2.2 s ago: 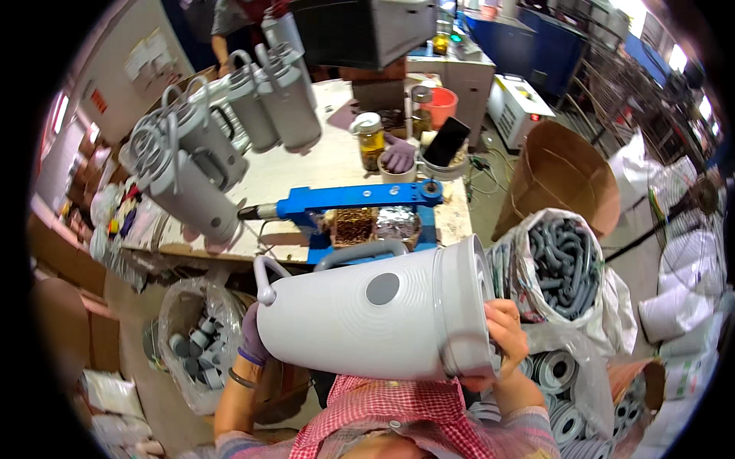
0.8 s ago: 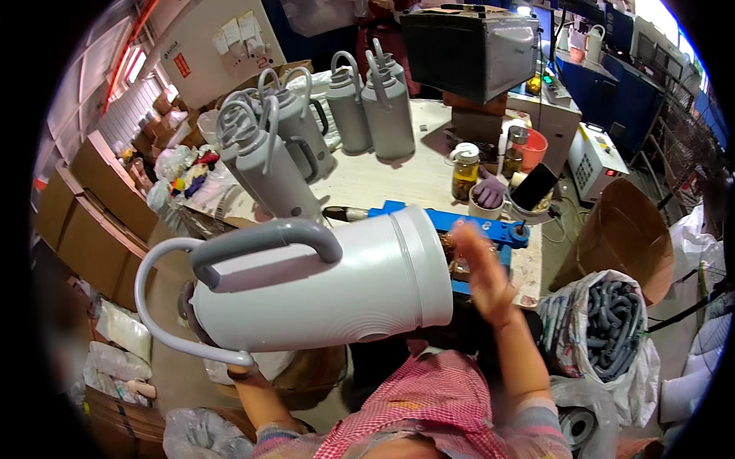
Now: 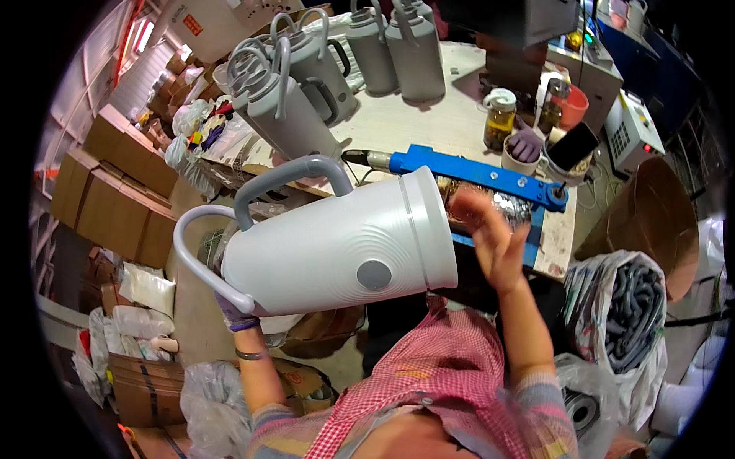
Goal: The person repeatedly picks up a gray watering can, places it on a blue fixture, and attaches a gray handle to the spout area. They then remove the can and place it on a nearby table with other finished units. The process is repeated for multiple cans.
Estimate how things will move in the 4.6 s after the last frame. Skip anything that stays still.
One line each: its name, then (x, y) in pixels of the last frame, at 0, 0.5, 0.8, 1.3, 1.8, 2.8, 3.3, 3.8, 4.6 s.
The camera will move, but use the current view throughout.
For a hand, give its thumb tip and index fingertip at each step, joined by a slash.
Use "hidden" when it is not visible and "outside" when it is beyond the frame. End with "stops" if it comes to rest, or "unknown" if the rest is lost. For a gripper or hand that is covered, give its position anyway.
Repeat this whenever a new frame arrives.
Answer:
gray jug with dark side handle: (339, 250) (273, 289) (244, 223) (256, 165) (274, 146) (279, 138) stops
gray jug with dark side handle: (294, 124) (294, 124) (294, 124) (294, 124) (339, 95) (320, 101) stops
gray jug shell with loop handle: (416, 57) (416, 57) (416, 57) (416, 57) (416, 57) (423, 56) (440, 183) (599, 312) (610, 308)
left hand: (225, 271)/(229, 253) (210, 314)/(189, 292) (241, 221)/(233, 197) (230, 125)/(221, 118) (277, 170)/(246, 171) (295, 169)/(266, 175) (358, 224)/(351, 207) (462, 209)/(461, 195) (467, 209)/(468, 199)
right hand: (512, 229)/(462, 184) (344, 223)/(340, 234) (214, 234)/(231, 160) (319, 122)/(337, 113) (363, 64)/(369, 75) outside (642, 159)/(591, 115) (638, 381)/(632, 367) (647, 363)/(642, 348)

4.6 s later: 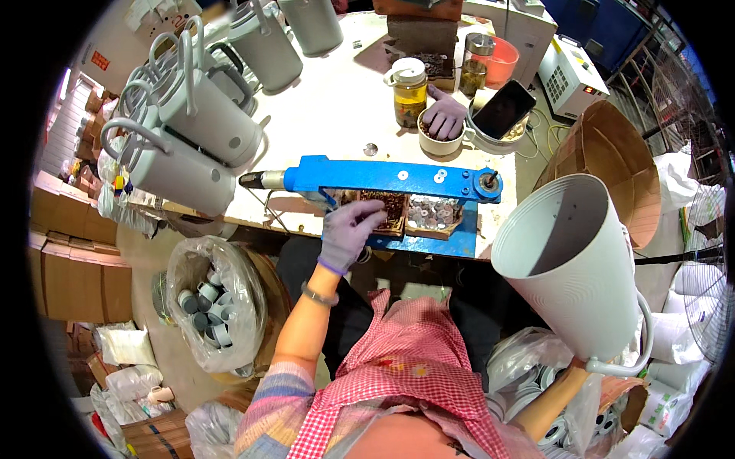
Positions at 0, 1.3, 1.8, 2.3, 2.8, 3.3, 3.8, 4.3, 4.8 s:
gray jug shell with loop handle: (571, 270) (568, 267) (554, 273) (544, 233) (427, 189) (427, 191) (423, 191) (513, 228) hidden
left hand: (382, 213)/(381, 201) (394, 200)/(396, 183) (487, 182)/(490, 166) (460, 190)/(458, 156) (339, 187)/(343, 187) (337, 200)/(337, 188) (335, 196)/(338, 203) (341, 196)/(354, 171) (461, 189)/(467, 169)
right hand: (622, 329)/(613, 313) (625, 321)/(619, 302) (623, 331)/(618, 311) (641, 257)/(633, 245) (543, 194)/(535, 176) (543, 198)/(535, 179) (535, 201)/(528, 180) (599, 212)/(585, 195) unknown

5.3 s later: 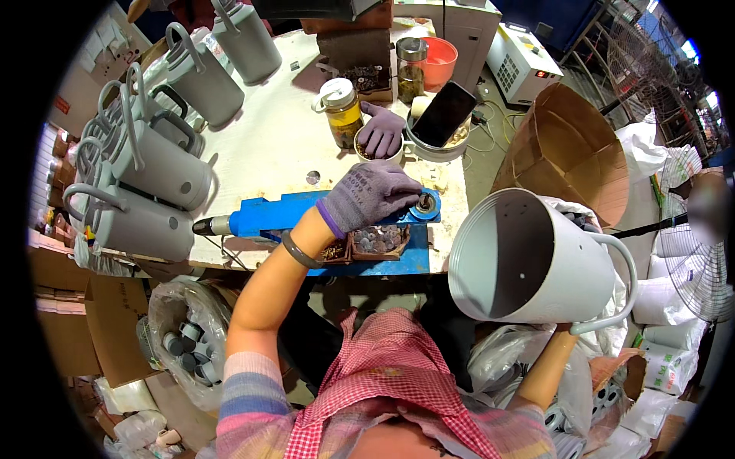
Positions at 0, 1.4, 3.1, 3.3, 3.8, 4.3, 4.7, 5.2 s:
gray jug shell with loop handle: hidden hidden hidden hidden (469, 217) (367, 210) stops
left hand: (413, 199)/(417, 186) (413, 187)/(406, 157) (418, 199)/(419, 181) (417, 207)/(420, 178) (364, 250)/(377, 235) (269, 241)/(284, 247) (272, 243)/(283, 261) (283, 254)/(276, 255)

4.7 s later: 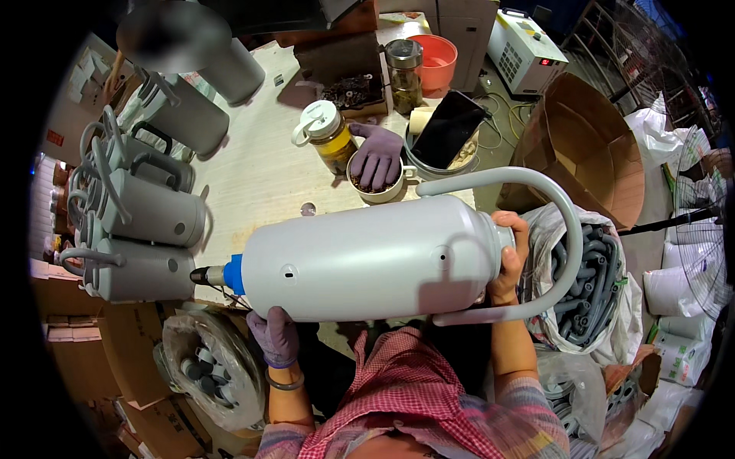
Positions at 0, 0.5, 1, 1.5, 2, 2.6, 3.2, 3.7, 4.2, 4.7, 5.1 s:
gray jug shell with loop handle: (365, 259) (366, 261) (364, 259) (353, 247) (332, 243) (338, 237) (358, 264) (355, 269) (347, 265) (344, 261) (342, 261)
dark gray plastic side handle: hidden hidden hidden (574, 273) (616, 305) (638, 303) (625, 276) (365, 157) (347, 174) (362, 166) (351, 182)
left hand: (269, 302)/(284, 314) (283, 305)/(277, 304) (281, 305)/(274, 302) (260, 294)/(261, 278) (243, 292)/(250, 272) (245, 286)/(250, 267) (285, 292)/(288, 275) (285, 287)/(292, 269) (294, 288)/(297, 276) (303, 299)/(301, 294) (303, 300)/(302, 292)
right hand: (506, 251)/(497, 222) (499, 253)/(493, 223) (490, 256)/(486, 218) (570, 280)/(579, 264) (605, 320)/(616, 304) (638, 319)/(642, 300) (628, 300)/(627, 310) (410, 183)/(406, 202) (380, 200)/(395, 218) (391, 215)/(410, 219) (368, 226)/(404, 227)

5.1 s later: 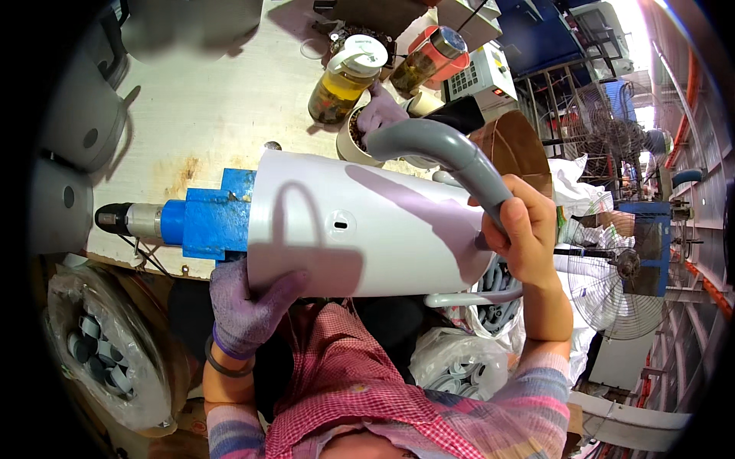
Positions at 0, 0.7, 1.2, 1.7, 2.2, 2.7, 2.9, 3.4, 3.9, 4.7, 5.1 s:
gray jug shell with loop handle: (365, 227) (370, 231) (452, 263) (481, 281) (486, 274) (487, 271) (485, 274) (486, 272) (479, 265) (476, 276) (479, 279)
dark gray plastic side handle: (454, 149) (430, 174) (506, 195) (538, 245) (533, 251) (527, 255) (522, 258) (516, 256) (512, 249) (519, 259) (525, 265)
left hand: (301, 273)/(291, 261) (303, 263)/(289, 246) (273, 269)/(267, 235) (297, 224)/(287, 215) (286, 252)/(281, 241) (357, 271)/(359, 246) (421, 248)/(419, 221) (446, 228)/(447, 212) (451, 231)/(451, 218) (384, 251)/(395, 229) (420, 250)/(419, 240)
right hand: (512, 207)/(477, 209) (482, 209)/(461, 205) (510, 221)/(508, 205) (540, 259)/(537, 253) (534, 266)/(532, 258) (527, 271)/(528, 260) (521, 273)/(521, 260) (514, 271)/(513, 256) (513, 264)/(512, 251) (521, 274)/(521, 272) (525, 279)/(524, 275)

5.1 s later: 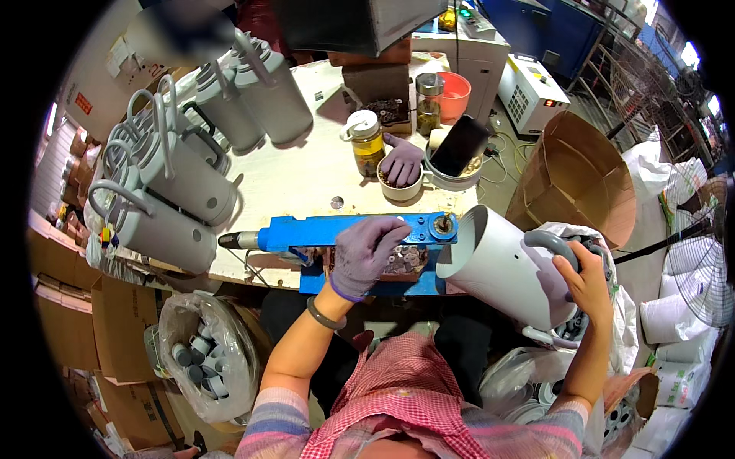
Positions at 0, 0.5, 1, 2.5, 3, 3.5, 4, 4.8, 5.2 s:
gray jug shell with loop handle: (508, 269) (507, 263) (507, 265) (504, 267) (510, 252) (473, 218) (469, 230) (461, 231) (463, 228)
dark gray plastic side handle: (555, 244) (551, 248) (548, 251) (546, 255) (552, 232) (487, 182) (477, 199) (481, 212) (479, 208)
left hand: (407, 234)/(405, 226) (424, 215)/(425, 198) (384, 237)/(380, 215) (435, 225)/(438, 212) (449, 224)/(443, 210) (398, 220)/(403, 209) (419, 221)/(419, 233) (427, 228)/(425, 230) (422, 218)/(425, 236)
right hand: (556, 259)/(561, 257) (552, 262)/(556, 255) (548, 266)/(553, 260) (549, 268)/(553, 263) (555, 242)/(561, 240) (487, 190)/(510, 191) (468, 197)/(504, 207) (475, 217)/(505, 214) (462, 208)/(497, 208)

